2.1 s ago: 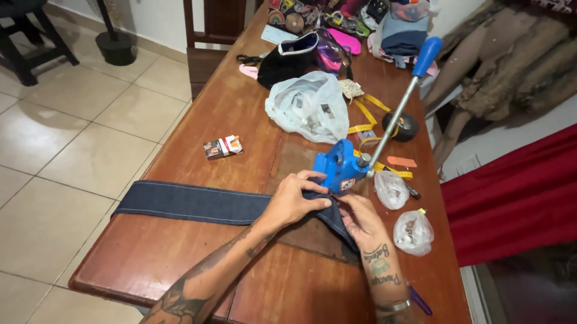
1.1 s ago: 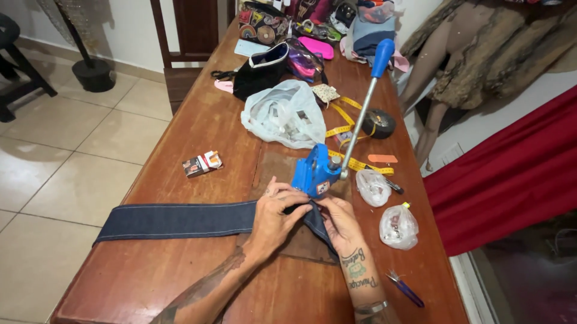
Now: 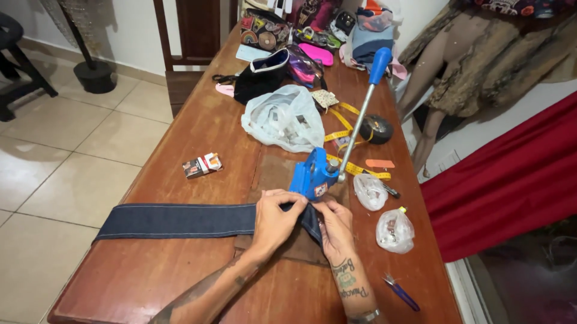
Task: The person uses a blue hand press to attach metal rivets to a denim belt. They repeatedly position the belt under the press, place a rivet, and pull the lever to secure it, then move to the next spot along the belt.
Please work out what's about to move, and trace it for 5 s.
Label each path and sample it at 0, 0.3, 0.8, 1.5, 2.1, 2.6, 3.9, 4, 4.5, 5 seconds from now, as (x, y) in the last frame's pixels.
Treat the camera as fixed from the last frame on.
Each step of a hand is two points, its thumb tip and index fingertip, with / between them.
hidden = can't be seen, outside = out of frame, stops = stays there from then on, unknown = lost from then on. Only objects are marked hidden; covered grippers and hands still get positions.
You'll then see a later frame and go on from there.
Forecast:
blue hand press lever: (362, 116) (362, 116) (362, 116) (362, 116) (362, 116) (362, 116) (362, 116) (362, 116) (367, 118) (354, 176)
right hand: (311, 202)/(313, 203) (309, 201)/(312, 202) (309, 196)/(310, 196) (308, 199)/(310, 200) (305, 199)/(307, 202) (306, 200)/(309, 205) (337, 191)/(339, 191) (349, 184)/(351, 180) (404, 23)/(380, 41) (429, 127)/(397, 178)

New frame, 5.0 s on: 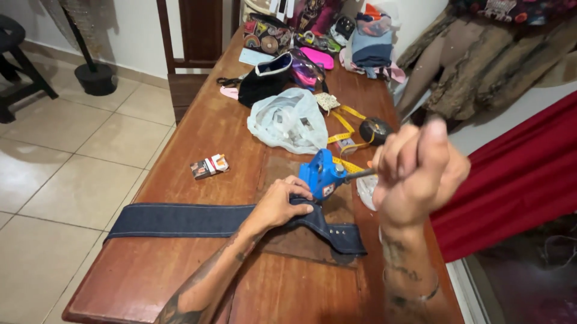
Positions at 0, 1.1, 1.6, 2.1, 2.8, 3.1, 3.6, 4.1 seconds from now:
dark blue denim belt: (225, 221) (223, 216) (225, 215) (225, 217) (223, 219) (222, 225) (218, 231) (209, 234)
blue hand press lever: (370, 172) (348, 222) (354, 225) (386, 132) (369, 117) stops
left hand: (312, 210)/(312, 201) (310, 208)/(312, 197) (312, 210)/(314, 197) (312, 213)/(314, 198) (301, 200)/(298, 200) (308, 202)/(301, 205) (311, 199)/(307, 204) (310, 206)/(306, 210)
right hand: (441, 126)/(409, 173) (327, 262)/(351, 289) (343, 280)/(356, 295) (432, 56)/(414, 89) (329, 206)/(328, 199) (314, 202)/(315, 199) (311, 201)/(314, 199) (322, 210)/(326, 213)

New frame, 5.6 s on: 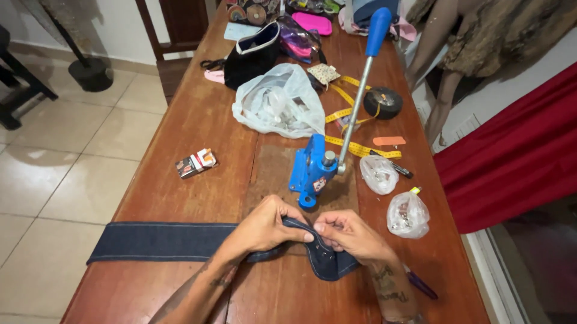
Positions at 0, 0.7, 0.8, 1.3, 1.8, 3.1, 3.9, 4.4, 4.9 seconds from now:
dark blue denim belt: (212, 241) (205, 244) (204, 242) (200, 247) (196, 249) (249, 254) (255, 250) (222, 241) (218, 239)
small metal rivet: hidden (345, 205) (343, 196) (308, 207) (308, 206) hidden hidden hidden hidden
left hand: (314, 240)/(307, 238) (304, 238)/(302, 231) (301, 238)/(298, 231) (296, 231)/(290, 227) (296, 238)/(291, 234) (299, 237)/(295, 231) (291, 247)/(292, 234) stops
right hand: (315, 229)/(317, 241) (334, 213)/(337, 201) (339, 202)/(347, 188) (302, 203)/(311, 191) (306, 207)/(315, 203) (366, 251)/(365, 233) (407, 183)/(404, 180) (376, 179)/(375, 172) (385, 171)/(388, 164)

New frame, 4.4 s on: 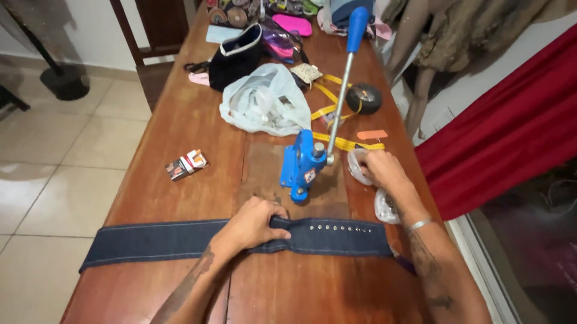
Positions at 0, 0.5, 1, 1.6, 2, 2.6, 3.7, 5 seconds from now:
dark blue denim belt: (215, 236) (211, 234) (204, 237) (206, 237) (204, 235) (201, 242) (199, 237) (213, 213)
left hand: (285, 236)/(284, 223) (286, 237)/(284, 225) (285, 236)/(283, 225) (284, 238)/(283, 226) (285, 237)/(285, 224) (293, 214)/(290, 211) (290, 183)/(286, 193) (295, 194)/(298, 186)
right hand: (359, 168)/(358, 162) (367, 159)/(369, 152) (305, 191)/(316, 174) (294, 191)/(311, 174) (309, 197)/(323, 172) (308, 211)/(303, 214) (294, 183)/(302, 191) (302, 191)/(308, 181)

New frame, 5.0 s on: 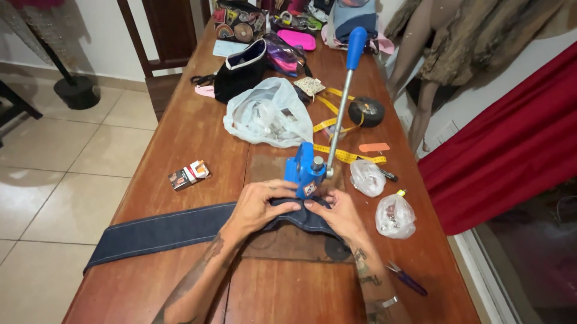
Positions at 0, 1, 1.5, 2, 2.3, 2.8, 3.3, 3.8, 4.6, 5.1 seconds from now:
dark blue denim belt: (216, 221) (216, 223) (218, 226) (228, 222) (224, 227) (223, 228) (223, 229) (221, 227) (215, 226) (213, 226)
small metal rivet: hidden hidden hidden hidden hidden hidden (391, 213) (378, 195) (312, 197) (309, 196)
right hand: (305, 202)/(311, 191) (301, 207)/(308, 204) (305, 221)/(315, 192) (398, 218)/(393, 215) (395, 219)/(391, 215) (395, 219)/(391, 216) (392, 213)/(390, 209) (377, 198)/(380, 191) (313, 198)/(320, 186) (309, 199)/(317, 180)

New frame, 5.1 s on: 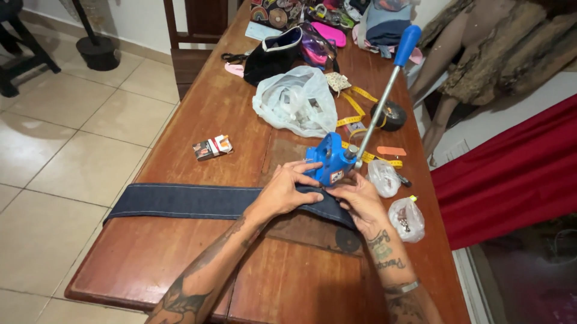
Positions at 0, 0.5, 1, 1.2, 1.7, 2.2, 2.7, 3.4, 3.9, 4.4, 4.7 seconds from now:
left hand: (321, 202)/(322, 187) (321, 202)/(323, 188) (322, 200)/(322, 187) (321, 199)/(323, 188) (318, 194)/(324, 188) (319, 187)/(322, 195) (320, 190)/(324, 194) (319, 190)/(324, 193) (319, 188)/(326, 190) (319, 201)/(325, 188) (318, 201)/(323, 190)
right hand: (326, 193)/(336, 176) (326, 193)/(336, 181) (324, 191)/(327, 193) (324, 191)/(327, 190) (326, 192)/(329, 194) (325, 190)/(332, 194) (326, 192)/(329, 194) (324, 188)/(326, 193) (322, 184)/(324, 189) (334, 224)/(341, 195) (343, 228)/(337, 207)

